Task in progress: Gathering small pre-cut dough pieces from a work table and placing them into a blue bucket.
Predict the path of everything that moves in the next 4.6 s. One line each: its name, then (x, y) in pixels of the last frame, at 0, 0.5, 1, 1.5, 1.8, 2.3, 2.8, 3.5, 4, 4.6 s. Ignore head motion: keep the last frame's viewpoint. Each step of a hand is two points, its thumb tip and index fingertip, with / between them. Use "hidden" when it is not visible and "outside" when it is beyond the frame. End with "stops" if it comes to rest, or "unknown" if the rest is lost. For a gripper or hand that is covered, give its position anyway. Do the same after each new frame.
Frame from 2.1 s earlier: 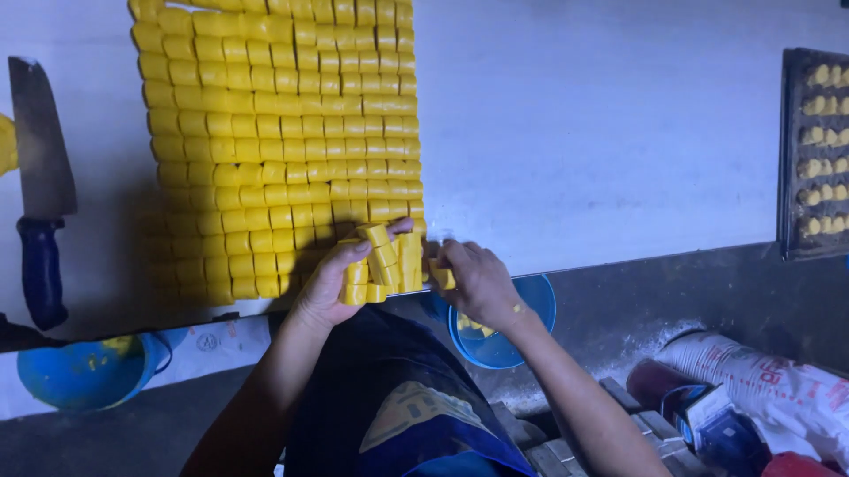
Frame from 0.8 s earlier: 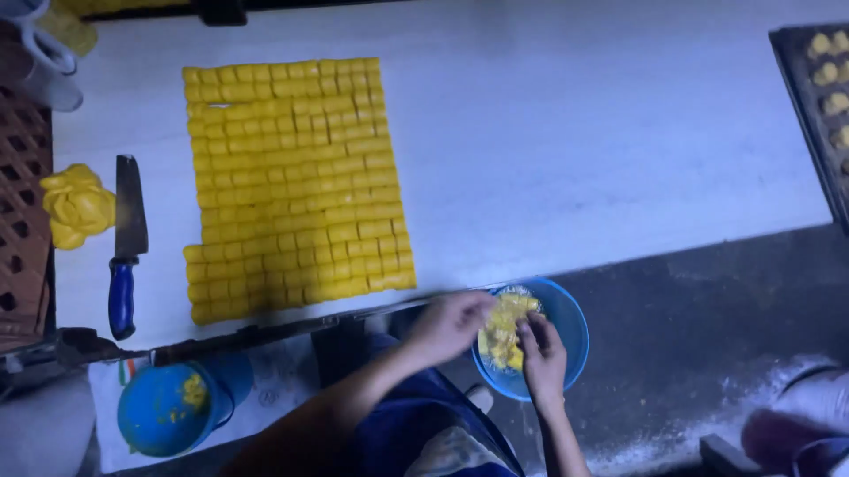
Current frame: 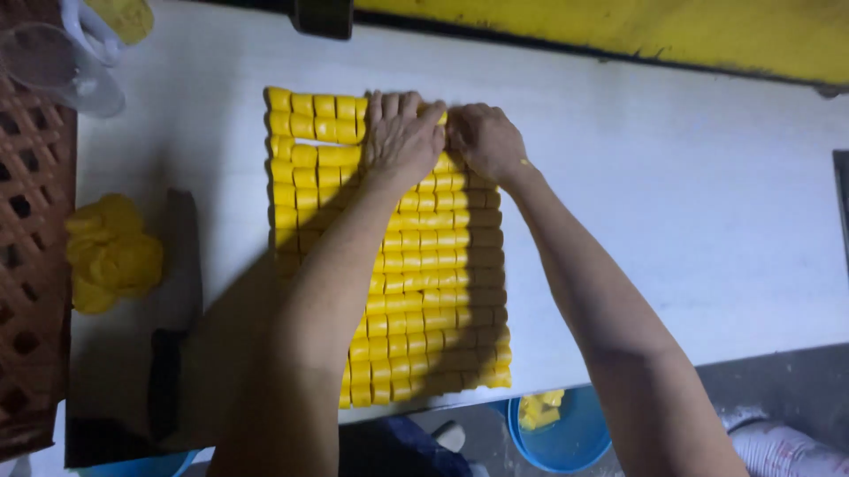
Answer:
bunch of yellow dough pieces: hidden (479, 121) (421, 179) (429, 188) (423, 207) (416, 215) (418, 244) (442, 261) (607, 475) hidden
left hand: (445, 129)/(443, 102) (439, 112)/(431, 101) (431, 157)/(419, 150) (430, 152)/(416, 132) (433, 188)/(424, 165) (432, 205)/(425, 175) (410, 226)/(413, 196) (442, 250)/(436, 214) outside/(622, 452) (432, 309)/(443, 287)
right hand: (455, 132)/(453, 125) (466, 121)/(479, 111) (438, 192)/(450, 156) (484, 149)/(494, 133) (454, 192)/(451, 178) (465, 214)/(472, 196) (442, 248)/(446, 206) (536, 259)/(548, 255) (631, 463)/(592, 432) (480, 310)/(489, 273)

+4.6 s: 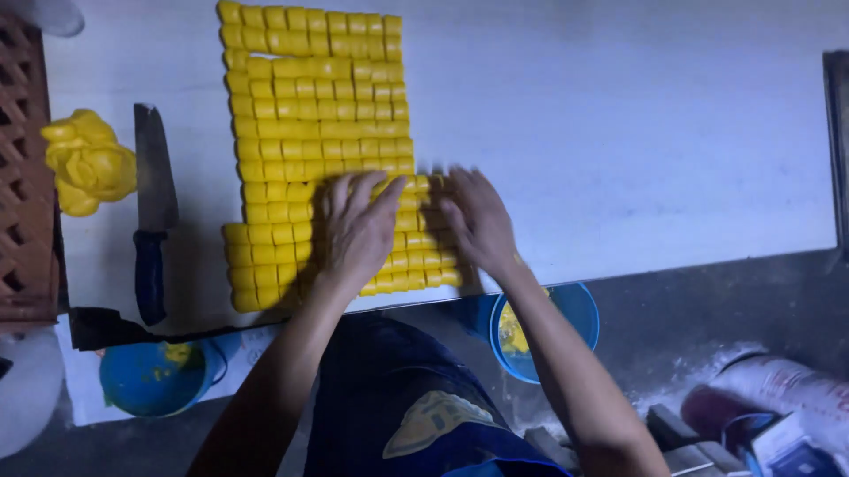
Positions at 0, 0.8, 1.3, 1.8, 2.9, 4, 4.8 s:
bunch of yellow dough pieces: (435, 225) (486, 186) (391, 225) (404, 212) (544, 344) hidden hidden
left hand: (395, 207)/(403, 184) (409, 199)/(406, 178) (409, 221)/(403, 211) (401, 207)/(381, 167) (546, 387)/(535, 337) (340, 30)/(340, 1) (294, 0)/(308, 17)
right hand: (440, 205)/(449, 171) (466, 179)/(482, 174) (413, 251)/(419, 223) (428, 208)/(440, 174) (566, 361)/(552, 361) (347, 12)/outside outside

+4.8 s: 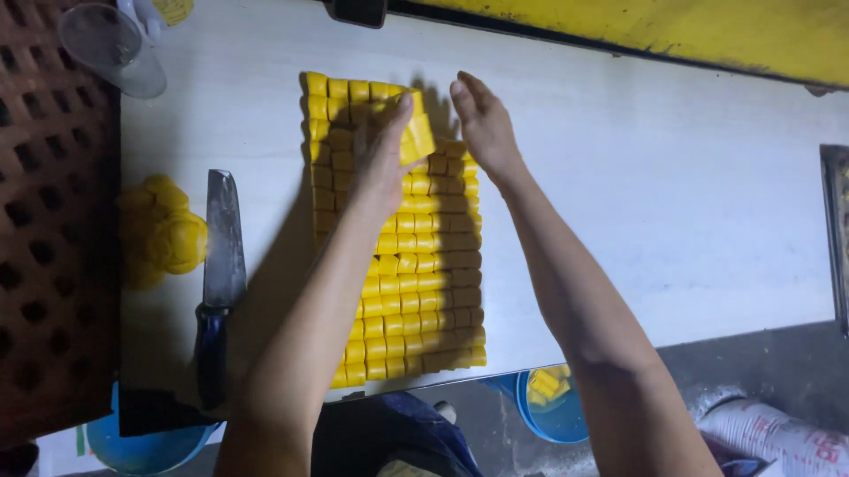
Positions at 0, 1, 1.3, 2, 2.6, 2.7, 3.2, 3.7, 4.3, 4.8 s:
bunch of yellow dough pieces: (415, 129) (394, 168) (393, 175) (572, 358) (557, 391) hidden hidden hidden hidden hidden
bunch of yellow dough pieces: hidden hidden hidden (459, 254) (459, 254) (459, 254) (438, 224) (457, 232) (404, 255) (402, 277)
left hand: (410, 98)/(397, 97) (408, 151)/(390, 139) (410, 159)/(395, 145) (636, 431)/(615, 343) (483, 345)/(489, 315) (432, 287)/(438, 264) (424, 244)/(427, 222) (438, 242)/(422, 209) (439, 274)/(419, 247) (425, 300)/(410, 260)
right hand: (453, 84)/(460, 72) (433, 174)/(440, 151) (418, 220)/(428, 194) (616, 357)/(590, 317) (602, 378)/(606, 383) (574, 328)/(585, 316) (431, 255)/(434, 218) (489, 221)/(466, 198) (429, 295)/(432, 270) (447, 291)/(448, 260)

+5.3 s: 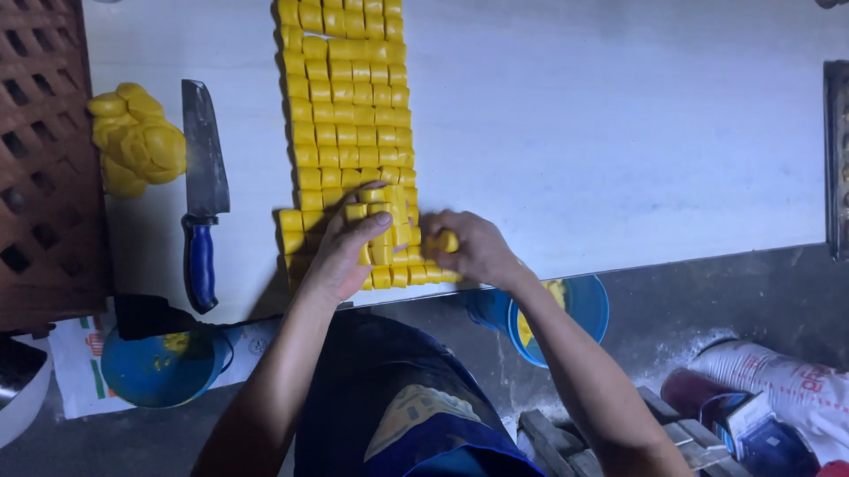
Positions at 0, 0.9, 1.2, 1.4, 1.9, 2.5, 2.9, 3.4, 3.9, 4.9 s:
bunch of yellow dough pieces: (382, 223) (537, 323) hidden hidden hidden hidden hidden hidden hidden hidden
bunch of yellow dough pieces: (440, 274) (440, 274) (440, 274) (486, 301) (559, 343) hidden hidden hidden hidden hidden
bunch of yellow dough pieces: hidden hidden hidden hidden (358, 16) (358, 16) (354, 8) outside (319, 63) (312, 98)
left hand: (396, 212)/(380, 181) (475, 301)/(478, 273) (419, 274)/(419, 256) (421, 269)/(420, 252) (430, 273)/(435, 253) (313, 25)/outside (332, 13)/outside outside (323, 24)/(317, 23) (294, 55)/(303, 47)
right hand: (427, 258)/(429, 231) (566, 335)/(567, 344) (457, 302)/(454, 247) (416, 291)/(423, 239) (579, 337)/(562, 342) (359, 22)/outside (345, 16)/outside outside (341, 89)/(348, 64) (345, 134)/(350, 101)

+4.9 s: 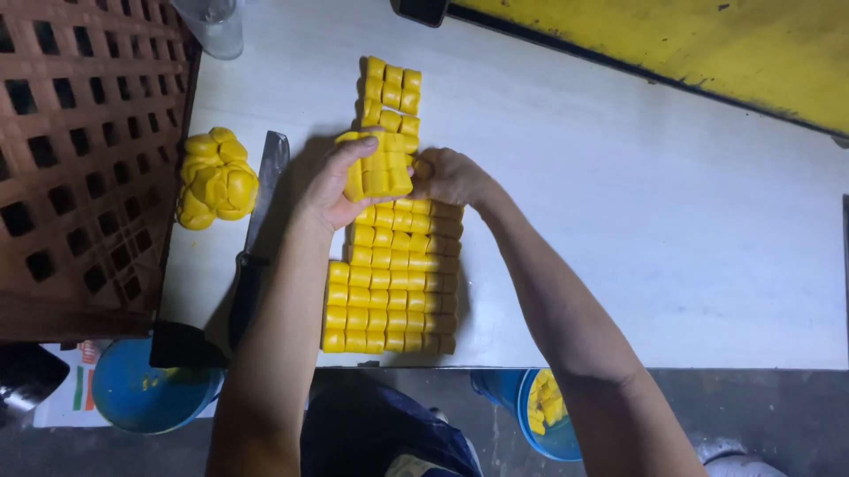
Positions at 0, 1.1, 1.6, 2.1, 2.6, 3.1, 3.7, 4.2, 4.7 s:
bunch of yellow dough pieces: (377, 166) (359, 213) (539, 368) (555, 412) hidden hidden hidden hidden hidden
bunch of yellow dough pieces: hidden hidden (432, 292) (432, 292) (432, 292) (421, 249) (382, 272) (379, 281) (371, 311)
left hand: (381, 136)/(385, 127) (335, 197)/(364, 164) (624, 435)/(622, 353) outside/(561, 428) (388, 285)/(398, 266) (395, 267)/(400, 252) (395, 275)/(393, 269) (394, 287)/(385, 275) (350, 315)/(371, 266)
right hand: (401, 202)/(408, 171) (401, 239)/(405, 212) (569, 398)/(583, 356) (574, 442)/(572, 438) (449, 292)/(464, 260) (413, 277)/(414, 248) (409, 284)/(413, 252) (422, 318)/(435, 286) (416, 362)/(422, 297)

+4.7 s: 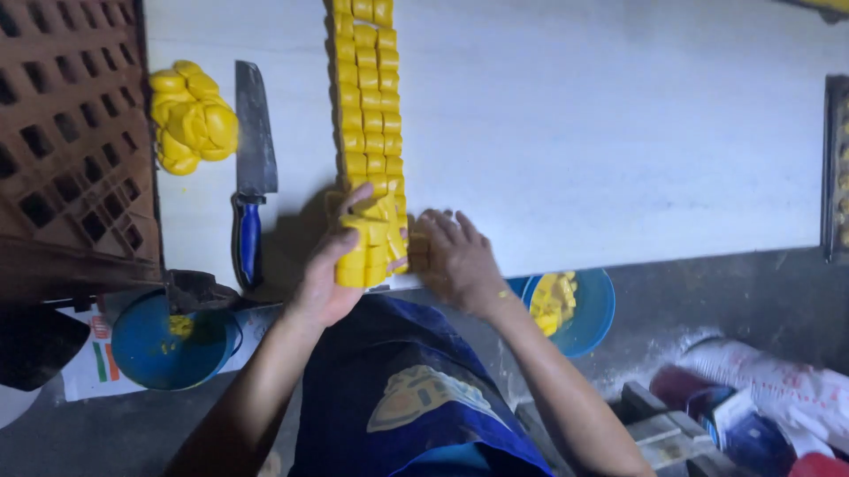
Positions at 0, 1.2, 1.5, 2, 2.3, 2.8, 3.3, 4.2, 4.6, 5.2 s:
bunch of yellow dough pieces: (371, 241) (554, 321) hidden hidden hidden hidden hidden hidden hidden hidden
bunch of yellow dough pieces: (363, 11) (363, 11) (363, 11) outside outside (276, 68) (270, 73) (266, 103) (287, 122) (275, 133)
left hand: (355, 232)/(367, 185) (541, 333)/(540, 292) (363, 198)/(357, 171) (301, 147)/(298, 124) (264, 1)/outside (240, 40)/(236, 21) (208, 28)/(244, 11) (193, 79)/(236, 51) (214, 98)/(276, 78) (210, 93)/(245, 63)
right hand: (423, 280)/(421, 218) (581, 336)/(584, 338) (503, 220)/(504, 202) outside outside (328, 4)/(372, 19) (334, 73)/(343, 33) (332, 108)/(348, 68) (286, 31)/(286, 2) (421, 102)/(414, 91)

